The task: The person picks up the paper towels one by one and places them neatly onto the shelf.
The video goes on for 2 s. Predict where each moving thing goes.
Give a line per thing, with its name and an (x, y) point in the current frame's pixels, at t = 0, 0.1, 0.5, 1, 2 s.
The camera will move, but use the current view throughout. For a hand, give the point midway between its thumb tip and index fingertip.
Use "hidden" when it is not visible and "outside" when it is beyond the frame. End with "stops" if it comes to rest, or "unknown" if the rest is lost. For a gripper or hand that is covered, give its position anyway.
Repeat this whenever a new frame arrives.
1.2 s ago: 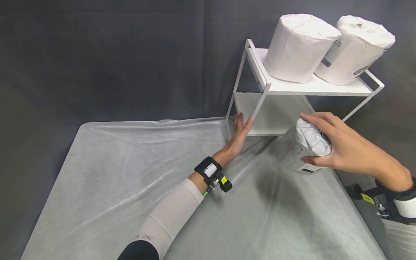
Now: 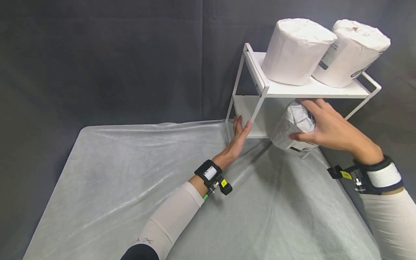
paper towel roll in white wrapper with black label: (294, 129) (292, 127) (287, 122) (285, 119) (281, 111)
right hand: (289, 118) (288, 117) (283, 114) (279, 104) (273, 96)

